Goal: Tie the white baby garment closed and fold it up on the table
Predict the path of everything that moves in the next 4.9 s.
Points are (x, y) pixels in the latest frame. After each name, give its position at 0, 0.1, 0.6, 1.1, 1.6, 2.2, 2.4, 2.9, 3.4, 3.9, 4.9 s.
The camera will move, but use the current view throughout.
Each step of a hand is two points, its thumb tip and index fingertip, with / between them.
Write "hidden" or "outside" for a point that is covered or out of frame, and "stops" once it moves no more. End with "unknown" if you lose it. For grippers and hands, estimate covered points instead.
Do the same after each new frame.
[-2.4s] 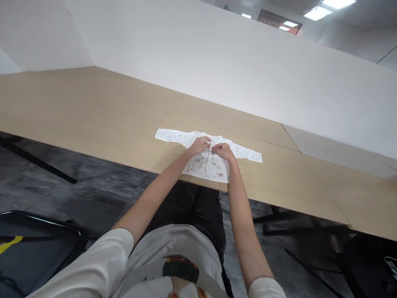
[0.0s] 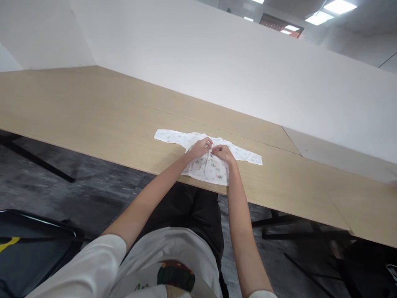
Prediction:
left hand: (211, 147)/(212, 145) (211, 147)/(212, 145) (210, 146)/(211, 143) (210, 146)/(210, 143) (212, 146)/(213, 144) (211, 157)/(212, 152) (209, 160)/(212, 153) (209, 158)/(212, 150) (210, 158)/(211, 151) (210, 158)/(210, 153) (209, 142)/(212, 142)
right hand: (212, 153)/(212, 152) (211, 153)/(212, 151) (214, 154)/(211, 149) (211, 150)/(210, 150) (212, 149)/(214, 150) (210, 162)/(209, 161) (211, 162)/(210, 161) (211, 159)/(210, 160) (211, 159)/(213, 161) (211, 159)/(214, 159) (212, 145)/(212, 143)

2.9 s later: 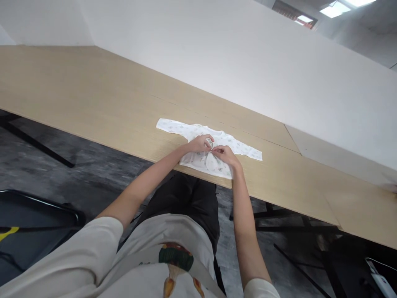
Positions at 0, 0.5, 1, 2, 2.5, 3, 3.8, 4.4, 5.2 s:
left hand: (210, 151)/(213, 143) (211, 150)/(213, 144) (211, 150)/(211, 146) (210, 135)/(213, 135) (212, 137)/(213, 136) (212, 136)/(214, 135) (212, 136)/(214, 133) (212, 134)/(214, 133) (213, 145)/(214, 145)
right hand: (212, 152)/(210, 153) (212, 152)/(213, 153) (212, 151)/(215, 152) (213, 138)/(213, 137) unknown

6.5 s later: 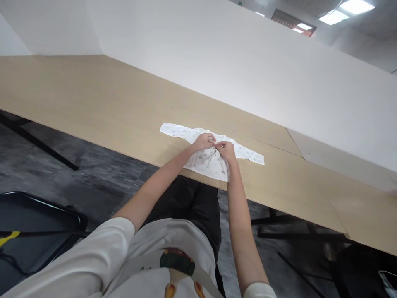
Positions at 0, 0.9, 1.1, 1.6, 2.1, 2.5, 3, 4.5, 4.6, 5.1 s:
left hand: (213, 145)/(215, 142) (212, 145)/(214, 143) (212, 145)/(214, 144) (209, 146)/(211, 147) (214, 157)/(214, 156) (212, 156)/(213, 155) (212, 155)/(213, 155) (214, 155)/(214, 151) (213, 155)/(214, 151) (209, 154)/(212, 153)
right hand: (216, 146)/(215, 146) (215, 148)/(214, 148) (216, 147)/(215, 148) (217, 147)/(216, 149) (210, 154)/(219, 158) (212, 156)/(220, 158) (215, 155)/(219, 158) (211, 157)/(213, 156) stops

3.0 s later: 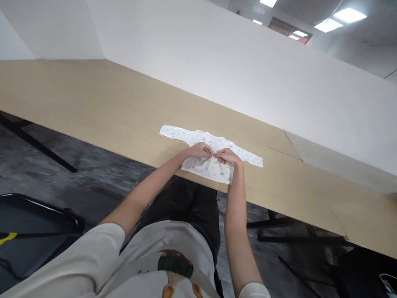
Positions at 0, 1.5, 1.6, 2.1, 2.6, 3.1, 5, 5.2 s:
left hand: (211, 157)/(212, 157) (213, 157)/(213, 153) (212, 157)/(213, 153) (209, 156)/(212, 155) (208, 158)/(210, 156) (208, 158)/(210, 155) (204, 147)/(205, 137) (187, 134)/(188, 130)

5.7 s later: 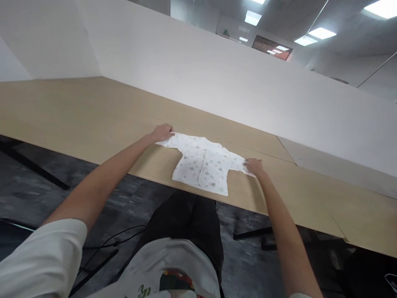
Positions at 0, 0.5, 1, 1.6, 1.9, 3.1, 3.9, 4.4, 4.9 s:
white patterned baby garment: (202, 164) (212, 157) (209, 161) (209, 159) (209, 161) (212, 162) (211, 162) (212, 162) (206, 159)
left hand: (174, 134)/(172, 133) (169, 140)/(170, 141) (151, 142)/(155, 143) (158, 149)/(157, 147) (157, 149)/(156, 143) (192, 172)/(196, 169) (188, 167)/(191, 167) (194, 145)/(199, 142) (190, 143)/(193, 141)
right hand: (247, 163)/(247, 164) (268, 168)/(264, 167) (263, 181)/(263, 181) (207, 163)/(203, 158) (199, 164)/(196, 159) (154, 245)/(149, 246) (230, 184)/(224, 181) (237, 161)/(237, 156) (228, 157)/(227, 153)

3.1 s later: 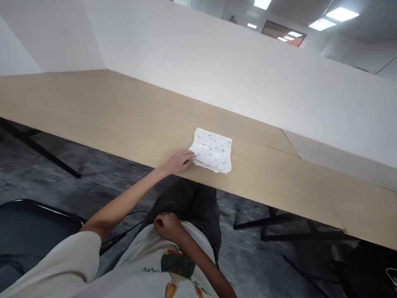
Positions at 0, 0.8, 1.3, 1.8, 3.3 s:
left hand: (193, 160)/(197, 157) (188, 155)/(191, 156) (194, 133)/(199, 131) (191, 133)/(195, 131) (190, 136)/(192, 137)
right hand: (157, 224)/(153, 225) (229, 172)/(224, 169) (237, 150)/(238, 145) (229, 147)/(228, 144) (229, 150)/(227, 147)

